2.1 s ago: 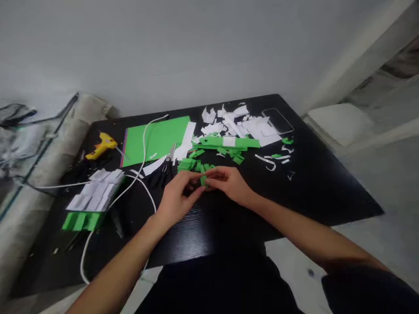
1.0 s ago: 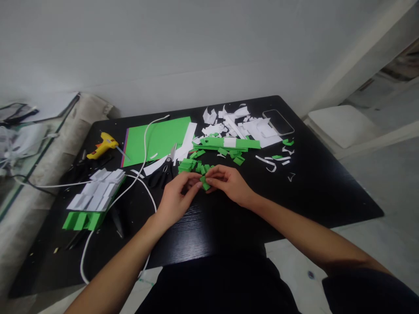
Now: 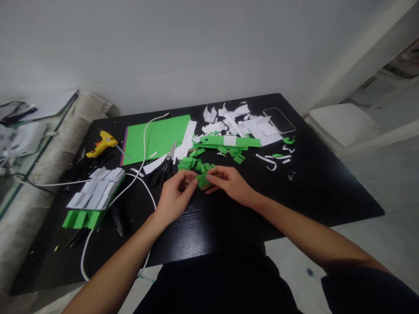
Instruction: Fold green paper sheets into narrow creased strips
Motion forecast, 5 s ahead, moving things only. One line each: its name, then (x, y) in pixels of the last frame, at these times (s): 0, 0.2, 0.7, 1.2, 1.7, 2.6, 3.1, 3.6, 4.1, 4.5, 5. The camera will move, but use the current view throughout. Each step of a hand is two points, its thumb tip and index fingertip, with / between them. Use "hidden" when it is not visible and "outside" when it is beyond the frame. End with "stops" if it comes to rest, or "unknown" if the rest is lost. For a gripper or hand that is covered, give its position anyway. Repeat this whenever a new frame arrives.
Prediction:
small folded green paper strip: (202, 181) (202, 180) (203, 181) (203, 181) (201, 181) (199, 188) (199, 185) (199, 189) (200, 190) stops
right hand: (204, 178)/(205, 179) (205, 178)/(204, 178) (202, 185)/(204, 171) (203, 183)/(209, 174) (205, 181)/(206, 173) (202, 183)/(202, 183) stops

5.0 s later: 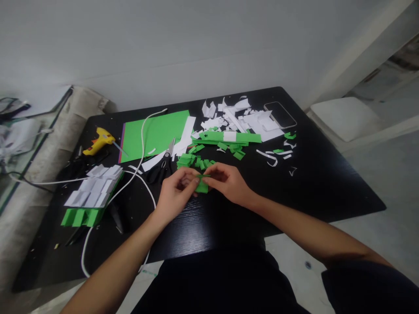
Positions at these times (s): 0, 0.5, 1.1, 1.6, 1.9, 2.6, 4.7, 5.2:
small folded green paper strip: (202, 185) (203, 183) (202, 180) (204, 176) (202, 179) (182, 175) stops
left hand: (201, 178)/(200, 175) (194, 178)/(199, 179) (197, 179)/(199, 177) (200, 179)/(199, 173) (198, 179)/(200, 178) (169, 160)/(174, 157) unknown
right hand: (201, 181)/(205, 177) (205, 177)/(205, 177) (208, 175)/(205, 175) (202, 182)/(204, 172) (202, 181)/(203, 177) (212, 168)/(210, 164) stops

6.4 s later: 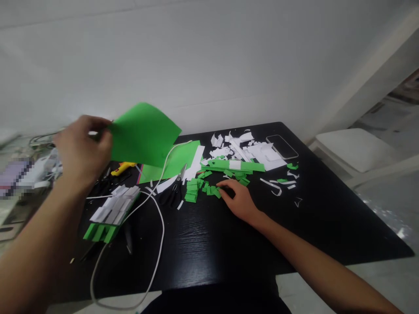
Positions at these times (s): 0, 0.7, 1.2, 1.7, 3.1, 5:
large green paper sheet: (141, 135) (202, 179) (202, 198) (201, 202) (204, 223) (213, 230)
white cable: (162, 222) (162, 222) (162, 222) (162, 222) (162, 222) (118, 222)
left hand: (110, 129)/(111, 123) (161, 166)/(169, 169) (195, 190)/(190, 170) (206, 186)/(198, 172) (202, 194)/(199, 181) (133, 182)/(122, 186)
right hand: (221, 190)/(217, 187) (231, 175)/(230, 172) (220, 193)/(219, 182) (219, 192)/(217, 181) (220, 188)/(221, 186) (220, 187)/(220, 184)

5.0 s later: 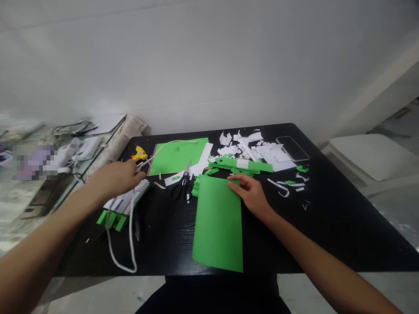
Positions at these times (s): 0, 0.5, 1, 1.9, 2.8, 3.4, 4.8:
large green paper sheet: (218, 223) (219, 223) (219, 222) (219, 225) (219, 226) (219, 225) (210, 232)
white cable: (132, 208) (106, 200) (86, 194) (98, 225) (85, 208) (91, 199) (97, 193)
right hand: (227, 183)/(227, 181) (227, 182)/(228, 180) (228, 183)/(228, 181) (226, 185)/(226, 182) (226, 185)/(226, 183) (225, 184)/(225, 182) (222, 192)/(222, 187)

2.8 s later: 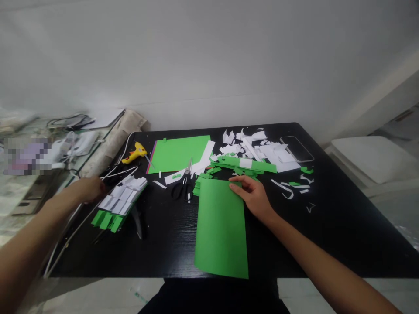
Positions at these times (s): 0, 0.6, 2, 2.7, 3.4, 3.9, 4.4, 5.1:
large green paper sheet: (221, 228) (222, 227) (212, 234) (217, 223) (203, 215) (203, 219) (207, 207) (207, 205)
white cable: (80, 207) (87, 197) (91, 192) stops
left hand: (102, 192)/(104, 192) (108, 182)/(102, 182) (208, 187)/(209, 181) (221, 182)/(221, 179) (205, 178)/(206, 181) (205, 180)/(205, 175) (206, 178)/(204, 173) (207, 174)/(206, 171)
right hand: (229, 185)/(229, 183) (228, 185)/(228, 182) (225, 193)/(225, 188) (227, 189)/(226, 177) (209, 192)/(206, 176) (211, 188)/(206, 174) (212, 181)/(210, 172) (216, 173)/(213, 167)

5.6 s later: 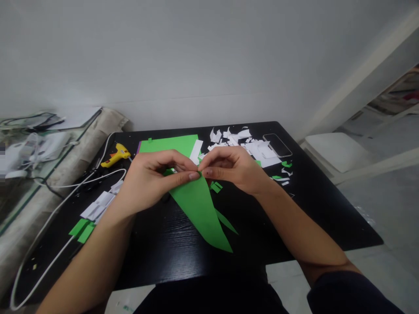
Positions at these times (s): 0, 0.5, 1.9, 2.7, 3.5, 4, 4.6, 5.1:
large green paper sheet: (199, 207) (198, 206) (197, 172) (201, 187) (196, 171) (199, 210) (190, 168) (212, 175)
left hand: (197, 174)/(196, 170) (196, 173)/(195, 170) (170, 143)/(164, 141) (161, 135)/(162, 138) (168, 138)/(167, 144) (206, 173)/(201, 181) (173, 146)/(167, 147) (182, 152)/(177, 142)
right hand: (202, 177)/(201, 170) (202, 174)/(201, 168) (224, 140)/(226, 142) (226, 138)/(226, 142) (232, 130)/(232, 134) (207, 160)/(212, 164) (223, 155)/(225, 139) (223, 146)/(223, 126)

